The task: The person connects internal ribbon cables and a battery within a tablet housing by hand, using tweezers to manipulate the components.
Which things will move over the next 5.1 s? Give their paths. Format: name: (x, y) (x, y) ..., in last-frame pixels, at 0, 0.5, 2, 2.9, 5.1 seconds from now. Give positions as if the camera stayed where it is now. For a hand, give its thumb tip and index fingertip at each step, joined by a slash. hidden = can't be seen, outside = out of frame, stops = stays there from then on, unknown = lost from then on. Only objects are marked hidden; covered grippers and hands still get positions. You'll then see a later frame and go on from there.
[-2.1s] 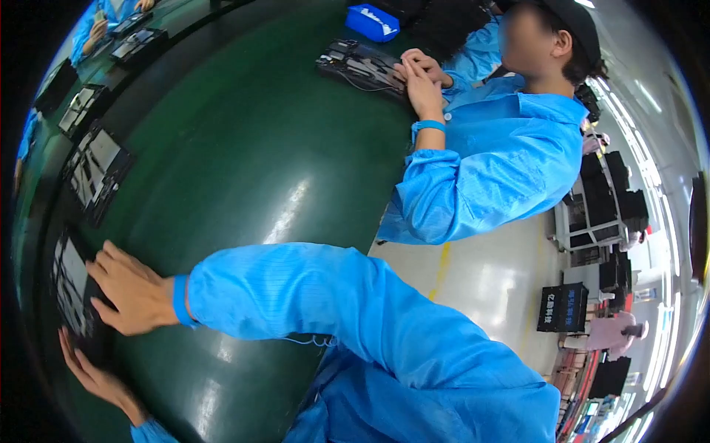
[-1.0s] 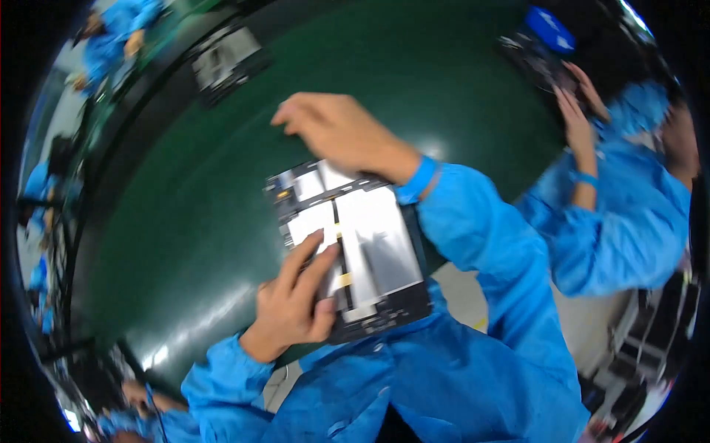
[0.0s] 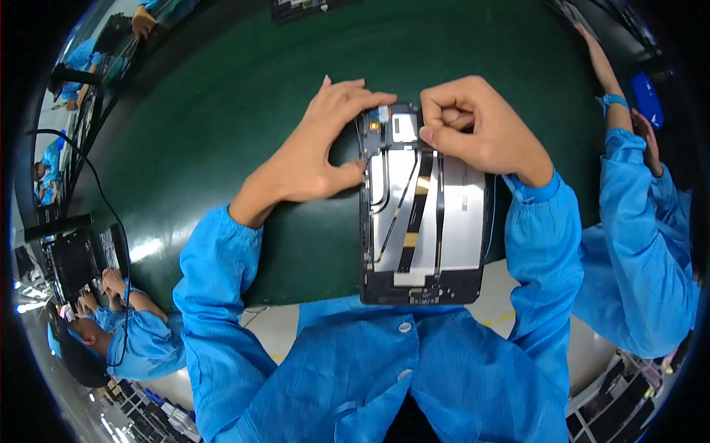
thin black antenna cable: (408, 144) (405, 120) (402, 143) (401, 165) (459, 161)
left hand: (350, 172)/(389, 101) (349, 170)/(394, 98) (358, 160)/(392, 102) (358, 185)/(369, 164) (427, 191)/(449, 173)
right hand: (425, 138)/(446, 141) (420, 119)/(437, 119) (413, 140)/(438, 139) (417, 178)/(446, 172) (472, 165)/(500, 168)

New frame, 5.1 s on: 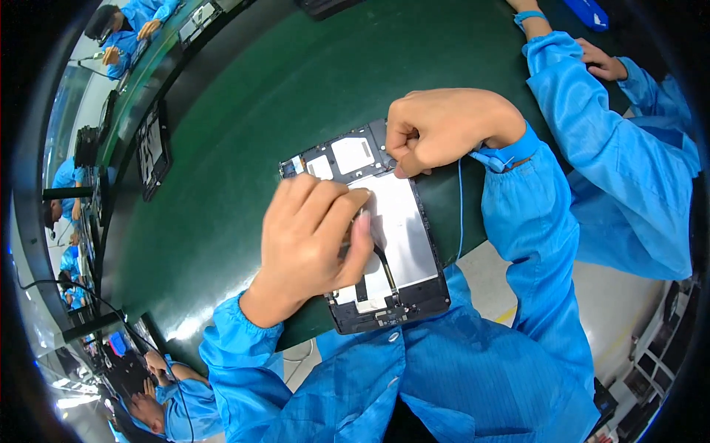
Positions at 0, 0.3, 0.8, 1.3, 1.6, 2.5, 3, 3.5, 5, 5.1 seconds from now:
thin black antenna cable: (388, 174) (392, 171) (396, 171) (380, 149) (382, 152) (397, 165) (395, 168) stops
left hand: (353, 218)/(367, 195) (366, 208)/(385, 177) (380, 208)/(388, 175) (389, 212)/(386, 179) (384, 206)/(390, 173) (385, 209)/(390, 179) (384, 208)/(388, 181) (385, 206)/(391, 181) (382, 199)/(391, 180) (377, 198)/(387, 181)
right hand: (404, 171)/(433, 162) (408, 170)/(434, 160) (411, 167)/(436, 157) (368, 147)/(396, 145) (363, 150)/(392, 144) (405, 170)/(433, 172) stops

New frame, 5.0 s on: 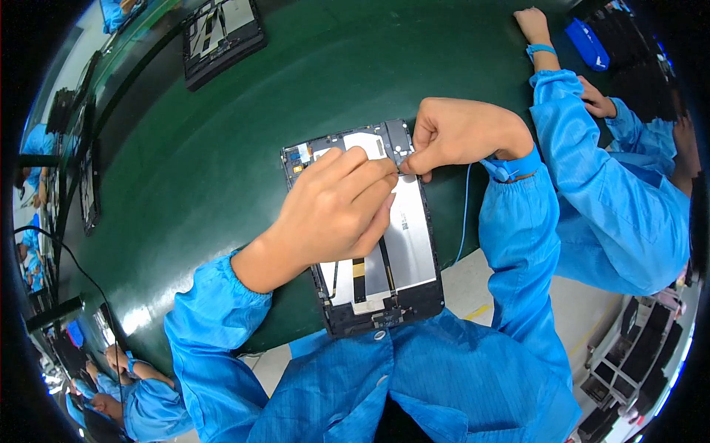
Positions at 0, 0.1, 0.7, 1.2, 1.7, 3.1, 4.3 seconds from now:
thin black antenna cable: (399, 172) (398, 173) (366, 170) (366, 170) hidden hidden hidden
left hand: (381, 199)/(394, 181) (376, 197)/(389, 181) (294, 160)/(280, 135) (284, 156)/(273, 131) (258, 212)/(247, 219) (304, 306)/(315, 293) (298, 309)/(317, 285)
right hand: (406, 172)/(427, 177) (405, 172)/(426, 175) (397, 132)/(426, 145) (307, 159)/(331, 151) (297, 239)/(317, 250) (298, 223)/(291, 215) (311, 217)/(298, 205)

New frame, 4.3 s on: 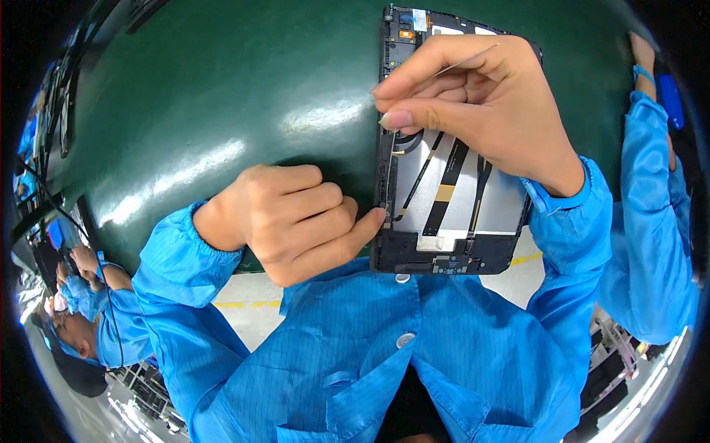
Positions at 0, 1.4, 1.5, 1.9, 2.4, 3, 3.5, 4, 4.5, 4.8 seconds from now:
thin gray antenna cable: (399, 111) (403, 103) (403, 104) (405, 101) (398, 105) (414, 105) (412, 106) (410, 103) (405, 104) (402, 108)
left hand: (331, 230)/(373, 206) (343, 218)/(364, 212) (336, 220)/(363, 213) (330, 220)/(359, 211) (325, 222)/(356, 213) (333, 221)/(361, 216) (331, 219)/(359, 214) (325, 223)/(363, 212) (333, 222)/(359, 211) (347, 236)/(348, 212)
right hand: (398, 114)/(386, 93) (401, 102)/(373, 48) (401, 102)/(370, 51) (390, 102)/(366, 54) (383, 102)/(364, 62) (400, 99)/(380, 61) (396, 100)/(378, 64) (399, 98)/(379, 66) (384, 93)/(363, 63) (352, 70)/(332, 42)

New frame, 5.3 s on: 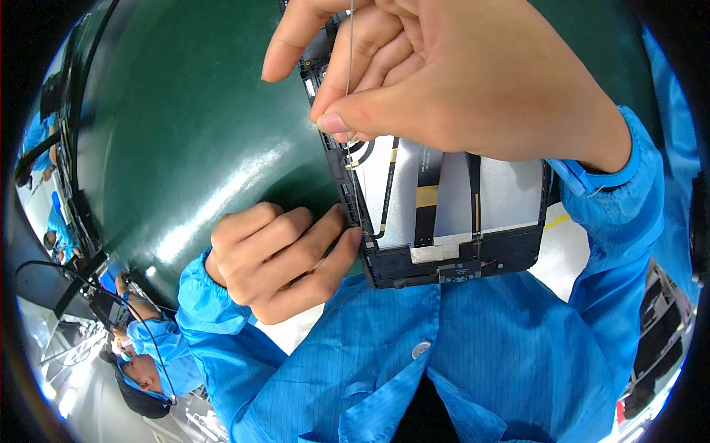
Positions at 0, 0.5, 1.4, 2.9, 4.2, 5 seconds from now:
open tablet housing: (435, 155) (421, 150) (432, 144) stops
thin gray antenna cable: (347, 105) (349, 103) (353, 99) (356, 95) (411, 187) (471, 238)
left hand: (347, 259)/(343, 228) (349, 258)/(348, 225) (338, 239)/(355, 224) (333, 247)/(355, 224) (339, 226)/(349, 222) (335, 247)/(347, 222)

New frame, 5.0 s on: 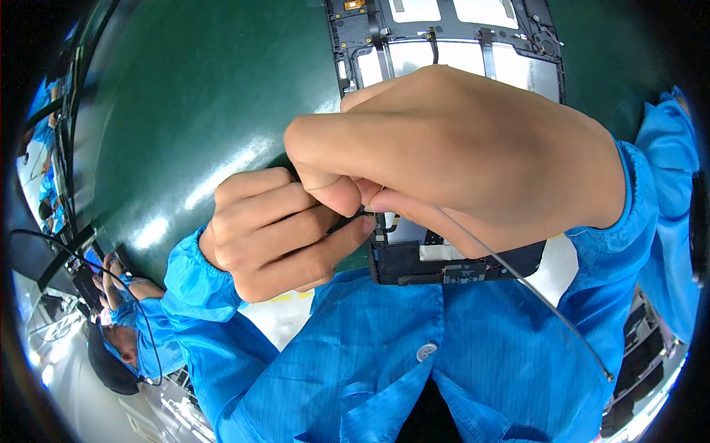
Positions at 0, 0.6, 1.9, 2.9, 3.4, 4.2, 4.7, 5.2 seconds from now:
thin gray antenna cable: (483, 246) (495, 207) (474, 193) (420, 139) (461, 120) (478, 140) (465, 157) (461, 153)
left hand: (342, 242)/(359, 218) (344, 236)/(362, 219) (344, 217)/(368, 211) (345, 229)/(371, 222) (344, 226)/(366, 223) (343, 224)/(361, 223) (333, 235)/(356, 226) (344, 249)/(357, 223)
right hand: (385, 188)/(370, 185) (397, 189)/(386, 181) (393, 175)/(382, 167) (395, 196)/(394, 176) (394, 177)/(379, 170) (382, 183)/(378, 169) (370, 193)/(370, 179) (366, 185)/(369, 175)

